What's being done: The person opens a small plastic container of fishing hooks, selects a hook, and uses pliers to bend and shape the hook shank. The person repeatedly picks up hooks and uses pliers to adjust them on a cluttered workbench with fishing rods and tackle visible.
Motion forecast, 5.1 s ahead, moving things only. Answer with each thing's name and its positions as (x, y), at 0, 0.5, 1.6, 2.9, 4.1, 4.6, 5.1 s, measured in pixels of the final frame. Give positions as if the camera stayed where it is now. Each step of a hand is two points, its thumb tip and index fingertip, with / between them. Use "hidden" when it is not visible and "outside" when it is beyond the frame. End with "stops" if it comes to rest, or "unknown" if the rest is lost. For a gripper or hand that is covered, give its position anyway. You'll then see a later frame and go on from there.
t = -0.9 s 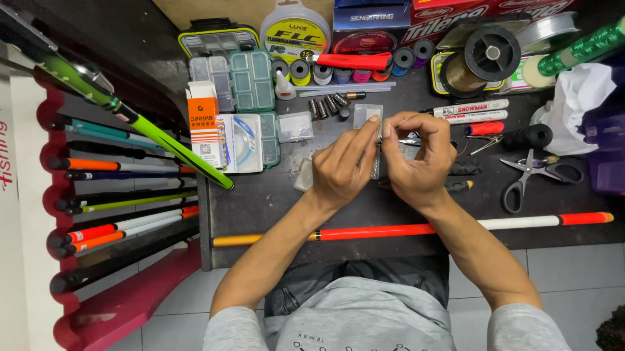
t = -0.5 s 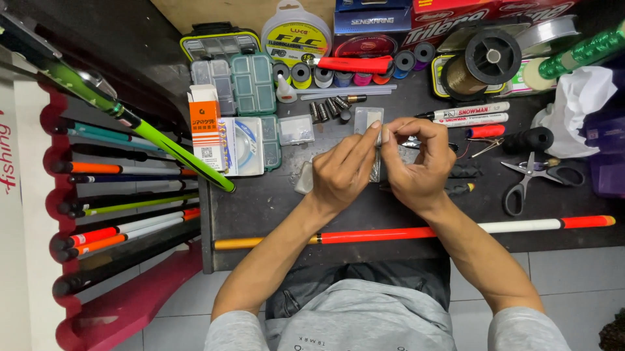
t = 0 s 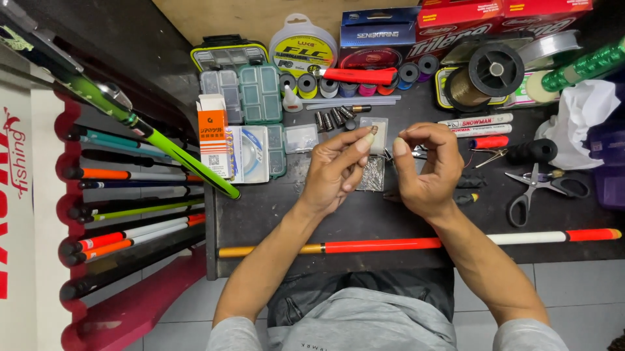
small metal fishing hook: (374, 130) (373, 129) (383, 143) (384, 143) (320, 114) (331, 118) (329, 118)
left hand: (363, 142)/(370, 129) (363, 144)/(369, 131) (373, 154)/(385, 142) (374, 157)/(378, 142) (323, 131)/(319, 115) (334, 138)/(330, 121) (331, 139)/(327, 121)
right hand: (400, 137)/(412, 134) (399, 139)/(399, 124) (386, 146)/(382, 142) (389, 141)/(389, 142) (339, 204)/(336, 188) (345, 209)/(340, 194) (344, 212)/(340, 201)

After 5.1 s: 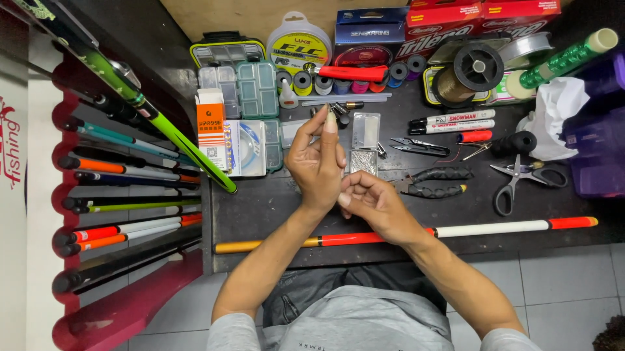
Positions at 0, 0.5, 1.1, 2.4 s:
small metal fishing hook: (328, 106) (329, 107) (321, 108) (355, 139)
left hand: (331, 126)/(326, 110) (330, 124)/(327, 109) (323, 125)/(317, 109) (352, 151)/(349, 140)
right hand: (343, 199)/(339, 189) (341, 197)/(340, 202) (343, 198)/(339, 200) (420, 201)/(421, 176)

